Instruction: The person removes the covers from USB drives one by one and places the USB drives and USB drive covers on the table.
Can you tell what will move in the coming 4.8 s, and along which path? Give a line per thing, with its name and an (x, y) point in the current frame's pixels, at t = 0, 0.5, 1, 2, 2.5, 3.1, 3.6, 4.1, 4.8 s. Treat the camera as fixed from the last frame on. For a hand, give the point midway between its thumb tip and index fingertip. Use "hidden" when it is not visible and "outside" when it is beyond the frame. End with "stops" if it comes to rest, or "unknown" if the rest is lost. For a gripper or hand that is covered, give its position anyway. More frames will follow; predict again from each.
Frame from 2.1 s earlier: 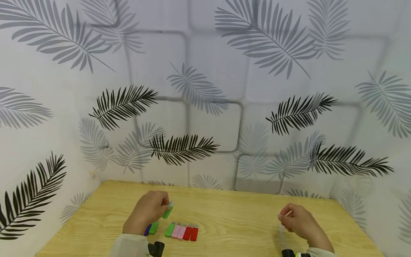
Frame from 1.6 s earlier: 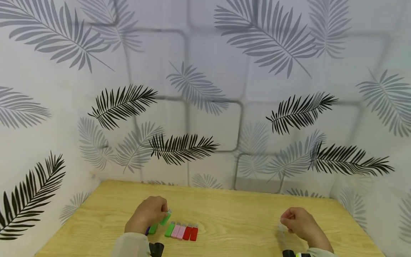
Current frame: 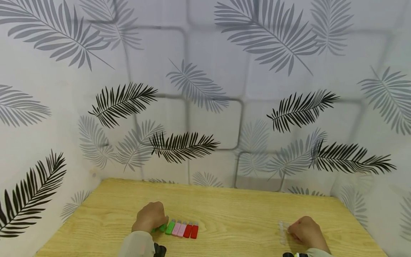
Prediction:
green USB drive: (153, 227) (153, 227) (153, 227) (153, 227) (153, 227) (154, 227) (154, 227) (154, 226) (169, 210)
clear plastic USB cover: hidden hidden hidden hidden hidden (157, 218) (159, 218) (160, 216) (172, 206)
left hand: (168, 213) (168, 213) (168, 214) (167, 215) (161, 211) (160, 215) (161, 215) (160, 214) (171, 208)
right hand: (287, 224) (286, 224) (286, 223) (285, 222) (285, 219) (285, 219) (284, 219) (285, 218) (276, 203)

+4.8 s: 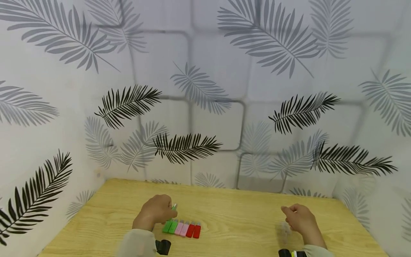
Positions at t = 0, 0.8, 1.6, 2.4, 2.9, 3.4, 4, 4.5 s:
green USB drive: (173, 208) (192, 208) (204, 215) (216, 224) (216, 222) stops
clear plastic USB cover: (175, 206) (196, 204) (211, 211) (224, 224) (225, 221) hidden hidden hidden
left hand: (174, 208) (191, 205) (204, 212) (218, 221) (220, 219) (220, 216) (220, 220) (222, 220)
right hand: (278, 204) (246, 195) (226, 205) (222, 217) (223, 217) (222, 213) (225, 216) (226, 215)

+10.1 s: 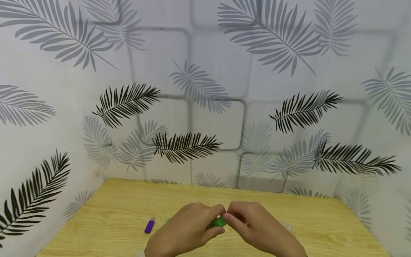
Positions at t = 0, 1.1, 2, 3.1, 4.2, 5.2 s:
green USB drive: (218, 222) (216, 219) (186, 199) (162, 198) (157, 207) (159, 219)
clear plastic USB cover: hidden (229, 212) (256, 193) (295, 217) (291, 236) (290, 236)
left hand: (223, 220) (221, 216) (192, 197) (167, 193) (164, 202) (163, 211)
right hand: (225, 214) (228, 209) (251, 190) (290, 210) (292, 228) (289, 229)

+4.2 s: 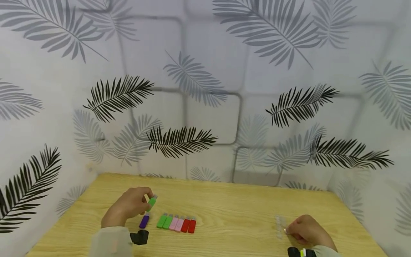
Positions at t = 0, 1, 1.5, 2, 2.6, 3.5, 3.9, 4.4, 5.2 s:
green USB drive: (152, 203) (153, 215) (154, 220) stops
purple USB drive: (145, 221) (145, 221) (145, 221) (145, 221) (145, 221) (142, 222) (143, 222) (154, 198) (195, 205)
left hand: (158, 198) (158, 207) (160, 210) (160, 212) (155, 210) (149, 210) (149, 210) (158, 197) (198, 201)
right hand: (286, 222) (283, 223) (284, 222) (285, 223) (282, 219) (284, 215) (279, 199) (258, 188) (223, 199)

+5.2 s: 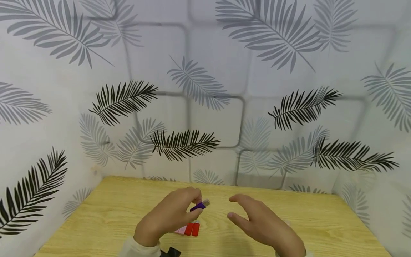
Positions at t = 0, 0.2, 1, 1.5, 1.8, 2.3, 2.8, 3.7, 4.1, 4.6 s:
purple USB drive: (199, 207) (208, 214) (214, 222) (213, 224) (213, 220) (215, 220) (216, 219) (212, 219) (216, 216) (218, 215)
left hand: (202, 203) (209, 211) (216, 220) (216, 222) (216, 219) (218, 219) (219, 218) (216, 219) (218, 217) (222, 216)
right hand: (226, 201) (219, 206) (222, 217) (221, 218) (220, 214) (221, 215) (222, 213) (219, 213) (220, 211) (224, 210)

